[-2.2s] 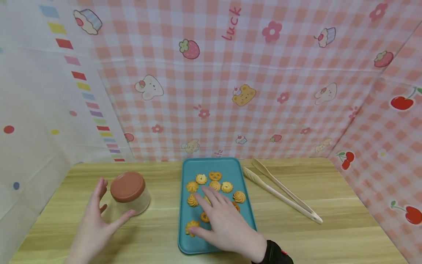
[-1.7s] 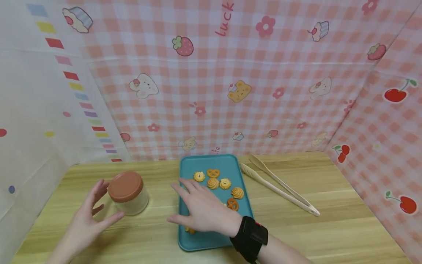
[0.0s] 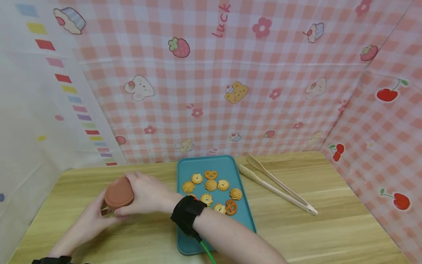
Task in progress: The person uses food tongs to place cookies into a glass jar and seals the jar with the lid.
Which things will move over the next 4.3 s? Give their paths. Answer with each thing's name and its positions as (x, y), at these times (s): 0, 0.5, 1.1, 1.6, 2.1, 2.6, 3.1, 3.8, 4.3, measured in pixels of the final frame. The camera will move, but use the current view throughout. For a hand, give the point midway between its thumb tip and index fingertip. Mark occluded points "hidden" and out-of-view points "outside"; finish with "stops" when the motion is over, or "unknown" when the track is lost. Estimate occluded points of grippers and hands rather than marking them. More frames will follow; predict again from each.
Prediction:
clear glass jar: (121, 209) (134, 224) (167, 245) (195, 256) (200, 262) hidden hidden hidden hidden
round reddish-brown jar lid: (121, 193) (132, 206) (169, 226) (200, 240) (204, 252) (205, 257) (203, 259) (202, 263) outside
left hand: (128, 196) (139, 209) (172, 228) (200, 238) (206, 245) (207, 248) (207, 249) (205, 252) (204, 253)
right hand: (122, 192) (133, 206) (165, 224) (194, 239) (199, 247) (199, 249) (199, 250) (193, 252) (194, 252)

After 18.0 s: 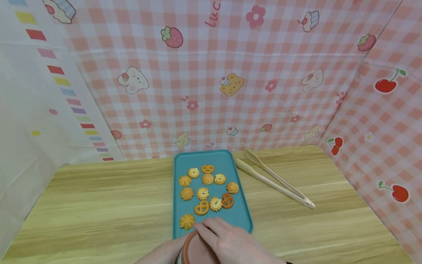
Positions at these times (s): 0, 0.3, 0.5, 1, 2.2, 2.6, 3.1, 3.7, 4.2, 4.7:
round reddish-brown jar lid: (202, 251) (209, 247) (215, 245) (237, 235) (235, 253) (235, 258) stops
right hand: (194, 238) (199, 238) (206, 237) (226, 230) (225, 245) (223, 246) (223, 248) (222, 252) (221, 245) (221, 230)

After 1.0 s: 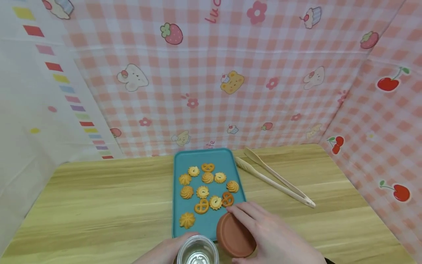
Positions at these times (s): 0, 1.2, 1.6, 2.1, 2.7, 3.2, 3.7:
round reddish-brown jar lid: (237, 235) (235, 252) (235, 257) stops
right hand: (226, 229) (225, 244) (223, 245) (223, 247) (221, 251) (220, 244) (221, 229)

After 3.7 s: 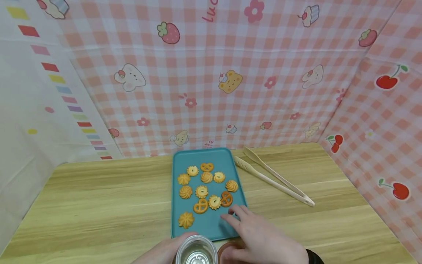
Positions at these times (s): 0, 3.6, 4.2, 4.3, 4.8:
cream food tongs: (274, 177) (270, 170) (250, 183) (243, 189) (228, 213)
right hand: (220, 229) (271, 177) (258, 191) (254, 196) (238, 215)

